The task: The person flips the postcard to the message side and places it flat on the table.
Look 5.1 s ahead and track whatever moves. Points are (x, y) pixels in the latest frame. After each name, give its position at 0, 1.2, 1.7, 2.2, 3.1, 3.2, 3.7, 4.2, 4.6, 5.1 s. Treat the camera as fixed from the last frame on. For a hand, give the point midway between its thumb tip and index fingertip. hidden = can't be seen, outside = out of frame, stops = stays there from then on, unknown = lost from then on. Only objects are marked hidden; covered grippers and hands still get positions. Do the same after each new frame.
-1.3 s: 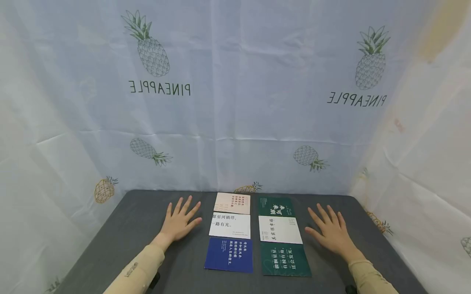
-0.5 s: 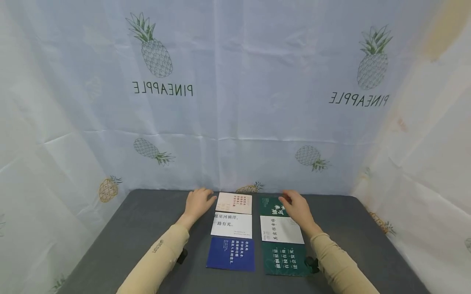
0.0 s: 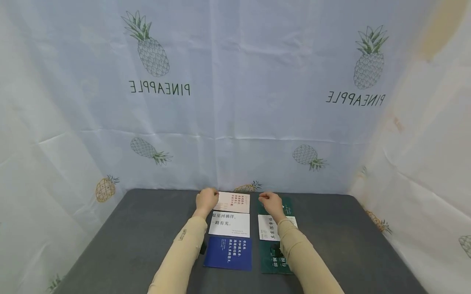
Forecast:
pink postcard with red text: (232, 203) (233, 202) (233, 200) (236, 204) (235, 202) (234, 200) (233, 192) (234, 191) (234, 191) (232, 198)
left hand: (217, 196) (215, 195) (213, 193) (217, 193) (214, 192) (214, 192) (214, 186) (214, 186) (217, 192) (217, 201)
right hand: (259, 199) (251, 207) (252, 207) (251, 203) (253, 202) (253, 200) (252, 194) (252, 191) (250, 194) (248, 204)

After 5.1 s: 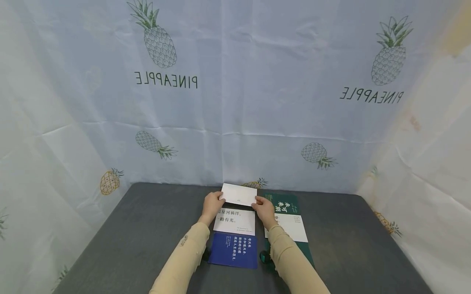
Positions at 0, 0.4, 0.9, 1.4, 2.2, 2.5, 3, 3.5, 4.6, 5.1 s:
dark green postcard with large white calligraphy: (282, 205) (282, 205) (282, 205) (282, 205) (279, 203) (281, 204) (279, 203) (280, 194) (282, 196) (279, 198)
left hand: (222, 198) (223, 203) (222, 206) (222, 204) (263, 201) (268, 205) (268, 206) (268, 197) (264, 193) (263, 200)
right hand: (254, 202) (253, 205) (254, 207) (254, 204) (294, 201) (299, 207) (298, 207) (301, 202) (300, 197) (298, 204)

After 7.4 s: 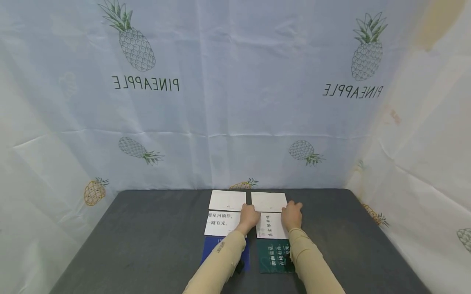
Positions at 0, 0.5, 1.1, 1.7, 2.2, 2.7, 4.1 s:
left hand: (256, 214) (257, 207) (238, 206) (215, 221) (212, 223) (206, 222) (206, 216)
right hand: (288, 210) (291, 205) (268, 202) (246, 224) (243, 229) (248, 224) (248, 217)

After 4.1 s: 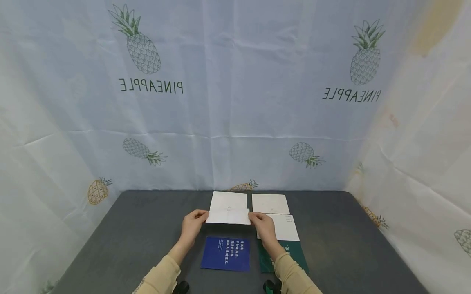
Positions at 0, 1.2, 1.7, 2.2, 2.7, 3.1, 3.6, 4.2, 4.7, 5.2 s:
white postcard with one line of calligraphy: (277, 227) (277, 227) (277, 227) (277, 227) (277, 227) (277, 227) (277, 228) (278, 227) (280, 221) (275, 212)
left hand: (207, 216) (209, 226) (210, 225) (219, 219) (246, 220) (259, 228) (262, 231) (259, 227) (257, 222) (256, 215)
right hand: (249, 217) (244, 229) (244, 228) (248, 216) (273, 210) (290, 218) (298, 226) (298, 229) (301, 224) (297, 214)

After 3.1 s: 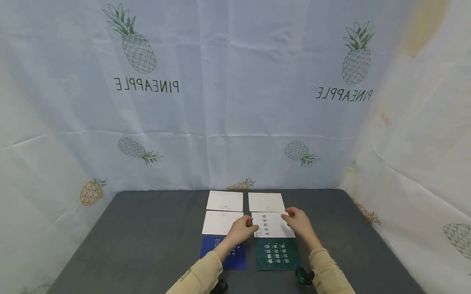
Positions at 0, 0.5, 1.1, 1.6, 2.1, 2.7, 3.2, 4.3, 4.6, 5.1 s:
white postcard with one line of calligraphy: (273, 225) (273, 225) (273, 225) (275, 219) (271, 209) (273, 210) (271, 217) (270, 223) stops
left hand: (255, 226) (258, 228) (256, 225) (253, 219) (252, 213) (252, 210) (256, 221) (255, 230) (255, 232) (256, 225)
right hand: (286, 215) (293, 223) (293, 226) (296, 221) (293, 211) (296, 209) (290, 218) (288, 226) stops

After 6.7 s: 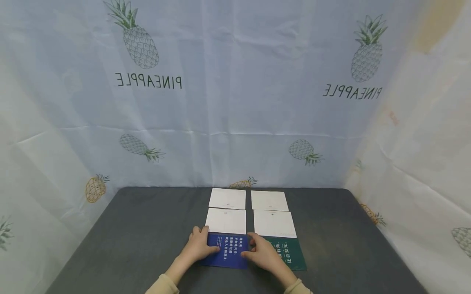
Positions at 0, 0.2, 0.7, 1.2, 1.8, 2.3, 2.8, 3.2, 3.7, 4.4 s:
blue postcard with white text: (225, 250) (225, 250) (224, 249) (225, 239) (230, 229) (225, 237) (224, 247) stops
left hand: (212, 241) (210, 243) (204, 243) (204, 237) (207, 229) (204, 237) (208, 248) (208, 250) (208, 251) (216, 248)
right hand: (244, 248) (244, 250) (246, 246) (249, 234) (253, 232) (245, 246) (243, 253) (242, 253) (243, 255) (244, 249)

